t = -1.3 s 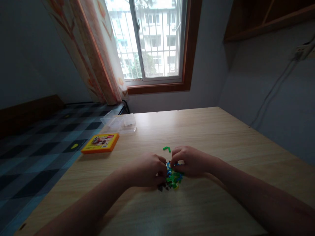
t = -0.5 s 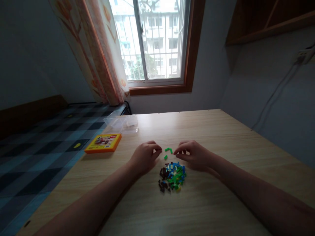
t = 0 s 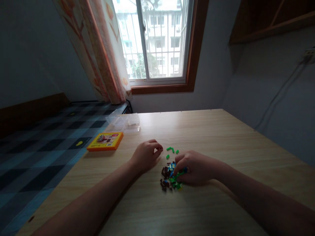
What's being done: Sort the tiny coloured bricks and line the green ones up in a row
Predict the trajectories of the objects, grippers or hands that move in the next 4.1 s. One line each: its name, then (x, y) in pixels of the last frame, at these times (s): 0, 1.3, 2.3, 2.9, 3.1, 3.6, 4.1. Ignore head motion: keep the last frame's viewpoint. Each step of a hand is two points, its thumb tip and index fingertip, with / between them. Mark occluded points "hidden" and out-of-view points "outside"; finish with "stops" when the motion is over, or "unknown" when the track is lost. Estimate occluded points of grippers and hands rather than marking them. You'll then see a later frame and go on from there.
small green brick: (176, 176) (180, 153) stops
left hand: (161, 150)/(162, 151) (163, 157)/(168, 158) (162, 155)/(170, 155) (162, 155)/(169, 156) (162, 156)/(169, 156) (164, 154)/(168, 154) (168, 161)/(171, 162)
right hand: (179, 180)/(175, 180) (182, 168)/(180, 170) (186, 168)/(181, 170) (187, 164)/(180, 166) (183, 164)/(180, 166) (179, 164)/(178, 165) (183, 153)/(182, 155)

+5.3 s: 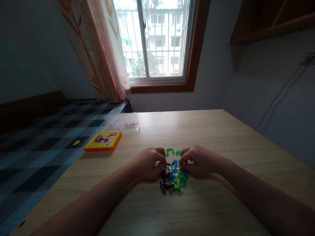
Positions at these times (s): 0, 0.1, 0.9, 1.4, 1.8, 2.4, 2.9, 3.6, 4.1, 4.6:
small green brick: hidden hidden hidden hidden hidden (181, 166) (181, 155) stops
left hand: (159, 166)/(167, 170) (159, 165)/(166, 169) (157, 159)/(169, 158) (159, 159)/(170, 158) (159, 158)/(170, 156) (159, 158)/(169, 158) stops
right hand: (184, 167)/(181, 170) (184, 166)/(181, 169) (185, 166)/(180, 170) (183, 168)/(181, 170) (187, 169)/(180, 171) (187, 168)/(180, 169) (187, 152)/(185, 155) (192, 164)/(189, 167) (190, 162)/(187, 166) (190, 167)/(185, 170)

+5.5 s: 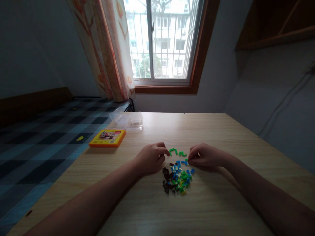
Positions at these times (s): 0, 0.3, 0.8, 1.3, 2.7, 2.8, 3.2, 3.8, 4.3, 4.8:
small green brick: (188, 161) (183, 152) (182, 152) (182, 152) (182, 152) (182, 152) hidden hidden hidden hidden
small green brick: hidden hidden hidden (183, 167) (183, 157) stops
right hand: (191, 162)/(188, 164) (187, 154)/(185, 157) (187, 165)/(185, 168) (186, 168)/(184, 171) (190, 167)/(186, 169) (191, 167)/(186, 170) (187, 165)/(186, 168) (187, 163)/(185, 166) (186, 167)/(184, 168) (186, 155)/(185, 159)

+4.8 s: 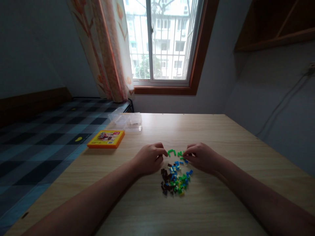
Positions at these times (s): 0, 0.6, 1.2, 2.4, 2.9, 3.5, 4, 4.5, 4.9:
small green brick: hidden hidden hidden (181, 173) (186, 159) (183, 158) (181, 155) hidden hidden
right hand: (185, 156)/(184, 160) (189, 161)/(187, 164) (188, 166)/(186, 168) (185, 175)/(181, 175) (188, 164)/(185, 164) (186, 153)/(185, 153) (185, 156)/(182, 158) (185, 146)/(184, 149) (185, 159)/(182, 160)

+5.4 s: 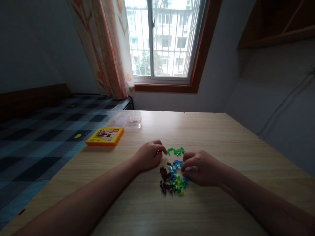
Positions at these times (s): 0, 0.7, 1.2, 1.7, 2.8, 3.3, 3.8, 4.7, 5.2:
right hand: (186, 174)/(184, 174) (183, 173)/(182, 175) (185, 168)/(183, 170) (188, 152)/(186, 151) (199, 168)/(195, 170) (189, 150)/(186, 148) (181, 175)/(180, 176) (187, 162)/(187, 164) (191, 151)/(186, 150)

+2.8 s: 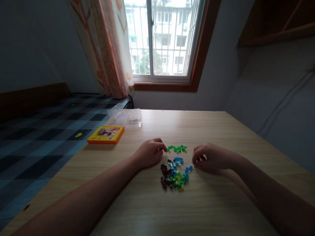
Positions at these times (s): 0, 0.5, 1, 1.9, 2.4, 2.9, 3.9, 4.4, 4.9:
small green brick: hidden hidden hidden hidden hidden (175, 179) (164, 146) stops
left hand: (160, 151)/(167, 153) (160, 150)/(167, 153) (160, 150)/(167, 153) (160, 150)/(167, 153) (161, 151)/(169, 154) (171, 181)/(176, 179) (163, 147)/(164, 148) (163, 145)/(165, 145) (163, 143)/(165, 143)
right hand: (199, 165)/(195, 167) (189, 148)/(186, 146) (181, 172)/(180, 173) (187, 159)/(187, 161) (191, 149)/(186, 147) (187, 168)/(185, 170) (183, 182)/(179, 183) (180, 185)/(175, 185) (177, 188)/(172, 188)

